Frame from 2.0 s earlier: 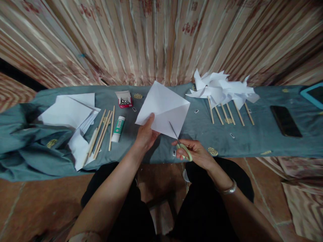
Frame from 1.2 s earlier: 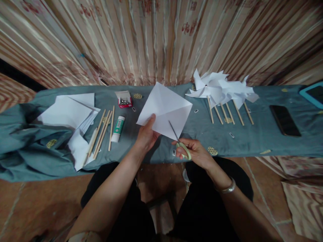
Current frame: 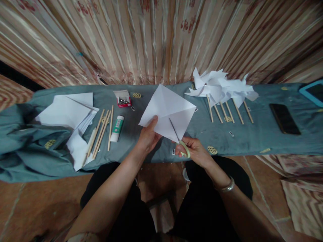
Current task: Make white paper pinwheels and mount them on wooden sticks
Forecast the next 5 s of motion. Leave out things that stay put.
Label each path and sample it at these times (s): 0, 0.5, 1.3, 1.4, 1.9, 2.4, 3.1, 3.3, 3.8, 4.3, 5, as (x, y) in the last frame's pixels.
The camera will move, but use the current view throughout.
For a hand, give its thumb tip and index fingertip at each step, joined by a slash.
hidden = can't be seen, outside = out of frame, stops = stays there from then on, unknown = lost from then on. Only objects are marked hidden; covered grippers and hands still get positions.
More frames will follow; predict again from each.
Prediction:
creased white paper square: (168, 113) (168, 113) (168, 113) (167, 113) (156, 108) (176, 133) (178, 134) (176, 134) (185, 120) (168, 123) (149, 104)
scissors with pale green handles: (180, 141) (179, 140) (180, 141) (179, 141) (192, 143) (209, 128) (201, 133) (201, 133) (206, 128) (190, 128) (180, 146)
left hand: (159, 116)/(160, 114) (159, 116)/(160, 115) (159, 116)/(160, 115) (158, 116)/(160, 115) (146, 110)/(147, 107) (168, 129)/(166, 127) (169, 133)/(166, 131) (167, 128)/(165, 130) (173, 132)/(178, 131) unknown
right hand: (174, 148)/(176, 150) (173, 148)/(176, 150) (174, 148)/(175, 148) (173, 148)/(175, 148) (190, 148)/(185, 148) (197, 137)/(199, 129) (189, 141)/(193, 135) (189, 141)/(193, 136) (193, 131)/(196, 127) (178, 132)/(181, 128) (174, 155)/(173, 152)

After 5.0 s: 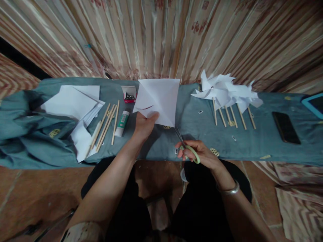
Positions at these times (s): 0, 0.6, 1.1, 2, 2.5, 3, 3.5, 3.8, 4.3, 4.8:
creased white paper square: (157, 101) (166, 107) (166, 106) (166, 107) (167, 108) (167, 108) (169, 110) (169, 110) (171, 112) (173, 113)
left hand: (160, 113)/(157, 109) (166, 118)/(165, 113) (165, 118)/(163, 111) (164, 118)/(162, 112) (166, 119)/(163, 113) (166, 120)/(162, 111) (167, 122)/(165, 114) (167, 122)/(165, 116) (169, 124)/(167, 117) (170, 126)/(169, 120)

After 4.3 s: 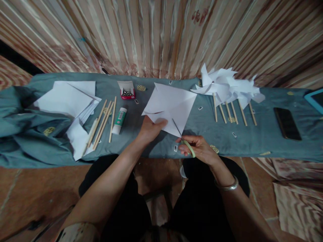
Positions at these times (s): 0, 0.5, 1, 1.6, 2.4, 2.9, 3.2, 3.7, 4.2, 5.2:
creased white paper square: (170, 108) (172, 110) (173, 112) (173, 112) (173, 112) (172, 113) (172, 113) (168, 109) (167, 110) (183, 114)
scissors with pale green handles: (183, 139) (183, 140) (184, 139) (183, 139) (184, 139) (184, 139) (184, 139) (187, 139) (210, 129) (213, 125)
left hand: (167, 121)/(166, 114) (169, 123)/(167, 116) (170, 124)/(168, 117) (170, 125)/(169, 117) (171, 125)/(169, 118) (171, 125)/(168, 120) (171, 125)/(168, 119) (167, 121)/(165, 113) (164, 122)/(163, 116) (168, 118)/(177, 117)
right hand: (177, 150)/(176, 144) (177, 149)/(178, 147) (176, 150)/(178, 145) (176, 148)/(177, 144) (176, 147)/(180, 148) (176, 148)/(181, 149) (176, 148)/(181, 149) (181, 148)/(181, 148) (206, 131)/(198, 131) (200, 123)/(203, 124)

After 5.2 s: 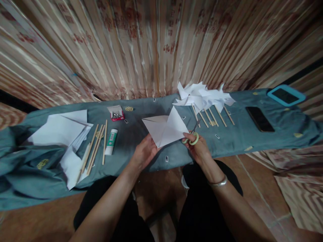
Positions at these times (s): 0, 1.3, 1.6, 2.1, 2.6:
creased white paper square: (166, 128) (147, 123) (150, 125) stops
scissors with pale green handles: (194, 133) (169, 152) stops
left hand: (152, 134)/(161, 131) (140, 125)/(144, 123) (142, 127)/(147, 123) stops
right hand: (182, 133)/(186, 133) (167, 157)/(163, 161) (165, 156)/(163, 161) stops

